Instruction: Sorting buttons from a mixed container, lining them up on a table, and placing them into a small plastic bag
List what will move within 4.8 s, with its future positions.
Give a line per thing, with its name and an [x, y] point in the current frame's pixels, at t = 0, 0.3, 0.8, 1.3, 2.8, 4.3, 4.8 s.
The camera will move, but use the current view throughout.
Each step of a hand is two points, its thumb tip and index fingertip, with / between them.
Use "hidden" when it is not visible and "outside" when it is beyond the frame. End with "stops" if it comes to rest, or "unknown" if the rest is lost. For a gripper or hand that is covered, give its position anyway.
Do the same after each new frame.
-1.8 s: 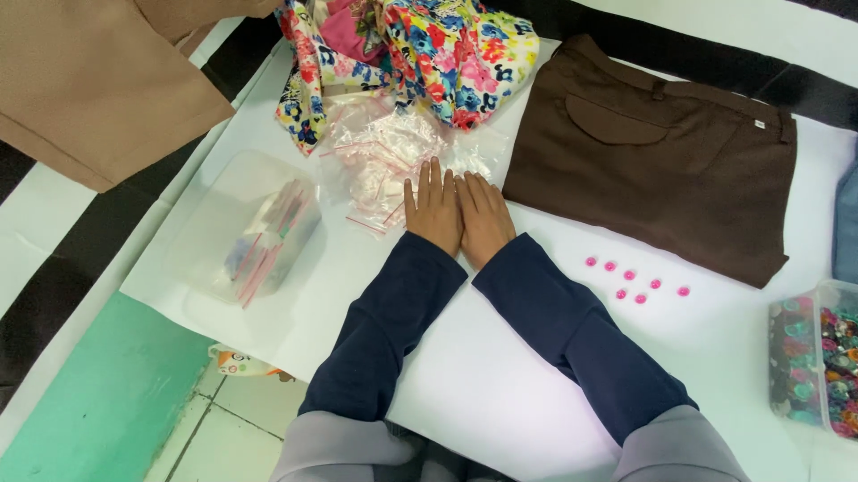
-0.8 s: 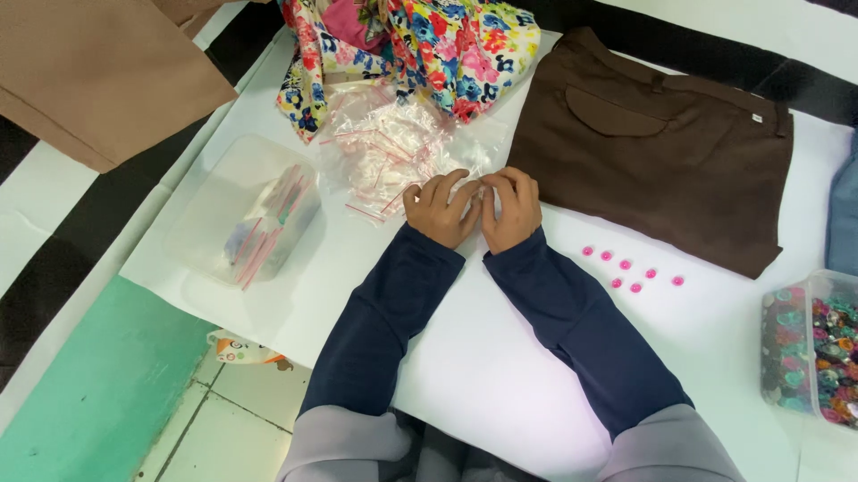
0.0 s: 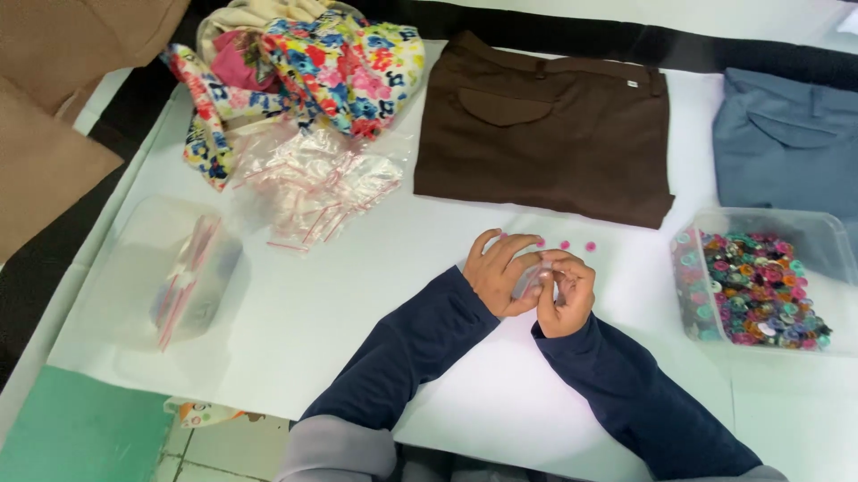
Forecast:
small clear zip bag: [532, 278] [541, 254] [523, 250] [520, 262] [494, 227] [508, 254] [489, 230]
left hand: [542, 289]/[542, 257] [533, 261]/[532, 252] [530, 258]/[514, 253] [541, 274]/[539, 233] [517, 238]/[491, 192] [529, 271]/[521, 222] [508, 238]/[487, 195]
right hand: [548, 271]/[555, 269] [557, 255]/[566, 253] [541, 256]/[539, 246] [548, 263]/[537, 268] [530, 263]/[527, 238] [539, 271]/[546, 237] [543, 255]/[551, 227]

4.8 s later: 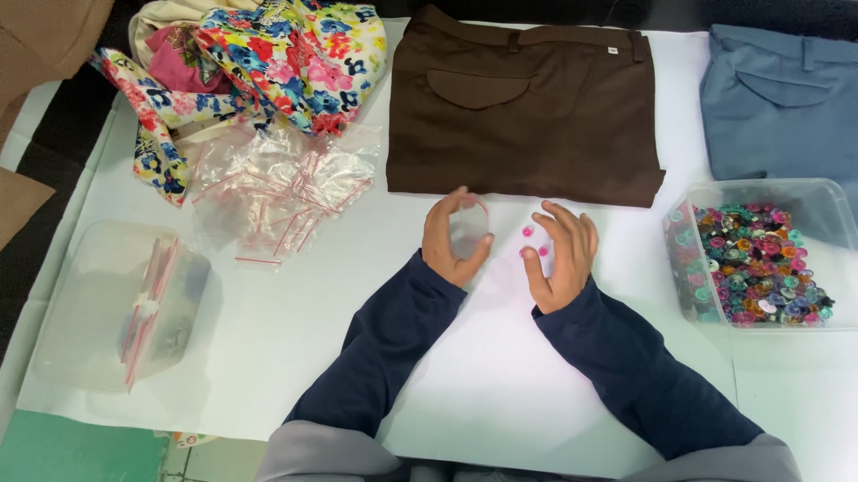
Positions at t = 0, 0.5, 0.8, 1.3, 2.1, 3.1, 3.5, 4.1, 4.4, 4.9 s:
small clear zip bag: [468, 228] [445, 216] [458, 221] [479, 238] [505, 252] [502, 251] [505, 257] [521, 264] [496, 245] [537, 274]
pink button: [528, 230] [528, 230] [528, 230] [528, 230] [528, 230] [528, 230] [528, 230] [579, 249] [565, 260] hidden
pink button: [543, 250] [543, 250] [543, 250] [543, 250] [543, 250] [543, 250] [571, 256] hidden hidden hidden
left hand: [489, 234]/[462, 190] [454, 219]/[439, 181] [473, 228]/[454, 185] [502, 248]/[481, 199] [523, 267]/[517, 220] [519, 261]/[500, 212] [530, 268]/[508, 221] [538, 283]/[527, 229] [515, 254]/[485, 204] [553, 296]/[551, 247]
right hand: [528, 250]/[534, 219] [521, 241]/[514, 237] [512, 243]/[508, 235] [517, 254]/[518, 249] [575, 284]/[583, 253] [563, 262]/[562, 250] [569, 256]/[577, 245] [561, 264]/[555, 249] [558, 267]/[542, 263] [560, 282]/[569, 259]

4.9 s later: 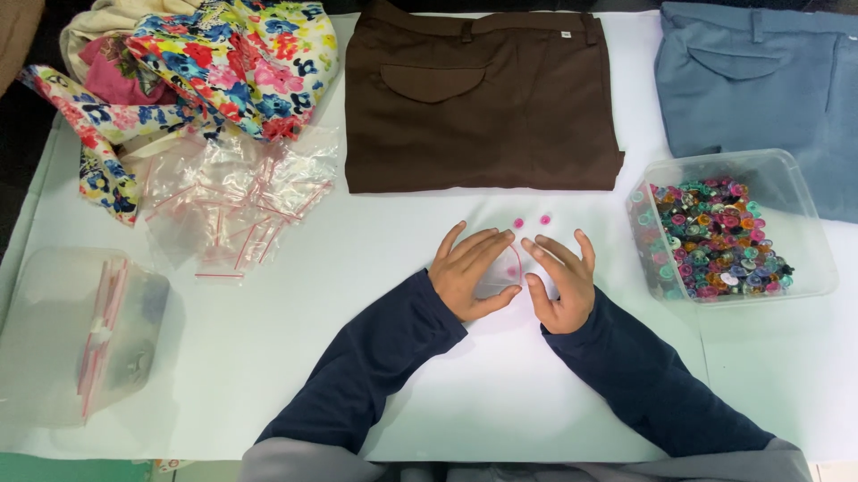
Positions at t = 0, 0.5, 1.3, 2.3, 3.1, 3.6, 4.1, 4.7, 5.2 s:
small clear zip bag: [501, 265] [463, 240] [472, 246] [497, 272] [482, 226] [493, 211] [490, 215] [493, 217] [482, 235]
left hand: [520, 286]/[513, 237] [484, 249]/[455, 202] [493, 261]/[467, 209] [518, 286]/[506, 241] [478, 230]/[472, 226] [486, 238]/[484, 226] [484, 238]/[484, 235] [497, 254]/[490, 230] [487, 258]/[482, 238]
right hand: [524, 271]/[530, 248] [504, 260]/[505, 230] [545, 239]/[543, 216] [529, 285]/[535, 258] [493, 264]/[498, 239] [503, 240]/[500, 230] [509, 244]/[501, 239] [507, 249]/[500, 245] [500, 257]/[497, 246]

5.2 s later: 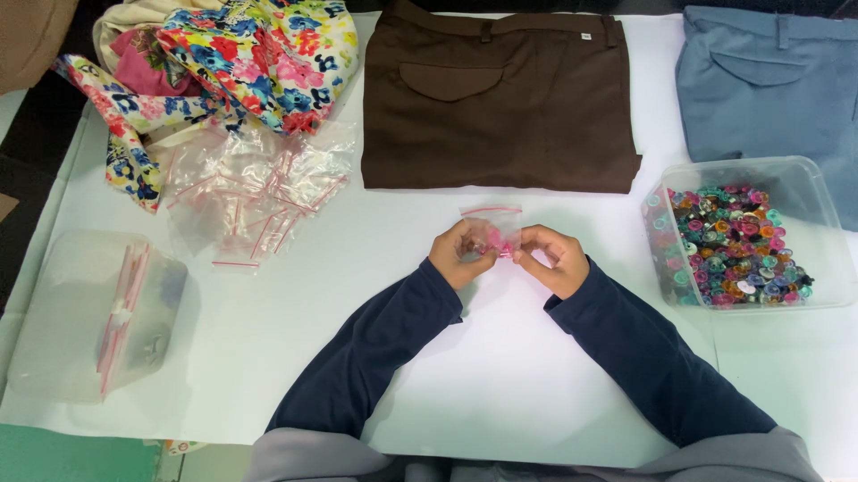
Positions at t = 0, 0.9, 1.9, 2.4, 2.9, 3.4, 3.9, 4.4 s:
small clear zip bag: [492, 232] [500, 229] [502, 221] [509, 223] [517, 218] [513, 219] [509, 229] [512, 221]
right hand: [510, 254]/[507, 242] [522, 242]/[516, 232] [521, 242]/[516, 235] [518, 243]/[514, 238] [524, 239]/[523, 236] [517, 246]/[518, 233] stops

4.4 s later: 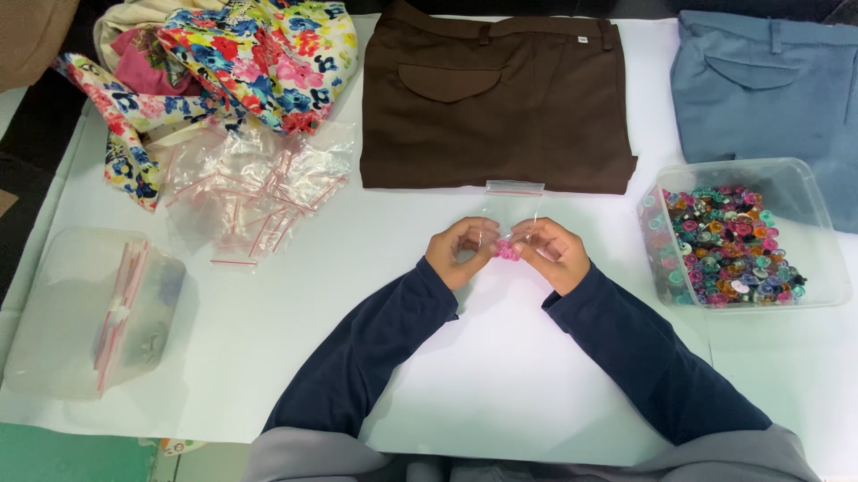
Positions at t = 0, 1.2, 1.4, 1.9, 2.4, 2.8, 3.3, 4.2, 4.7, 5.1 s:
small clear zip bag: [511, 221] [507, 215] [504, 217] [502, 222] [501, 226] [502, 242] [501, 260] [507, 267] stops
left hand: [495, 246]/[495, 225] [499, 255]/[497, 232] [502, 257]/[497, 236] [498, 251]/[497, 242] [498, 249]/[500, 239] [496, 249]/[499, 240] [502, 253]/[497, 229] [488, 237]/[485, 244] [494, 244]/[490, 241] [497, 247]/[495, 243]
right hand: [514, 246]/[515, 229] [511, 254]/[515, 229] [513, 248]/[514, 231] [512, 248]/[513, 240] [514, 246]/[514, 241] [516, 250]/[512, 248] [514, 248]/[513, 237] [525, 241]/[523, 237] [524, 243]/[526, 242] [514, 249]/[517, 244]

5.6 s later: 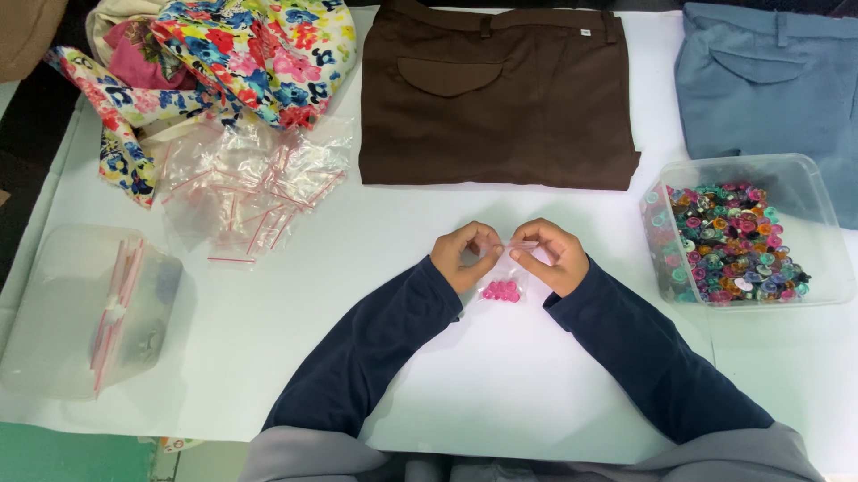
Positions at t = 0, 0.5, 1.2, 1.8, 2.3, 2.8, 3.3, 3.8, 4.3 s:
small clear zip bag: [503, 272] [499, 278] [504, 263] [508, 259] [503, 259] [501, 245] [459, 249] [278, 306] outside
left hand: [501, 249]/[497, 245] [503, 254]/[500, 251] [492, 238]/[490, 243] [491, 232]/[490, 235] [490, 232]/[486, 233] [486, 234]/[478, 218] [459, 268]/[449, 237] [279, 315]/[265, 304] outside
right hand: [510, 254]/[513, 247] [505, 256]/[510, 254] [523, 235]/[517, 238] [532, 229]/[524, 236] [527, 229]/[523, 236] [512, 240]/[511, 234] [469, 263]/[472, 242] [296, 302]/[293, 289] [24, 373]/outside

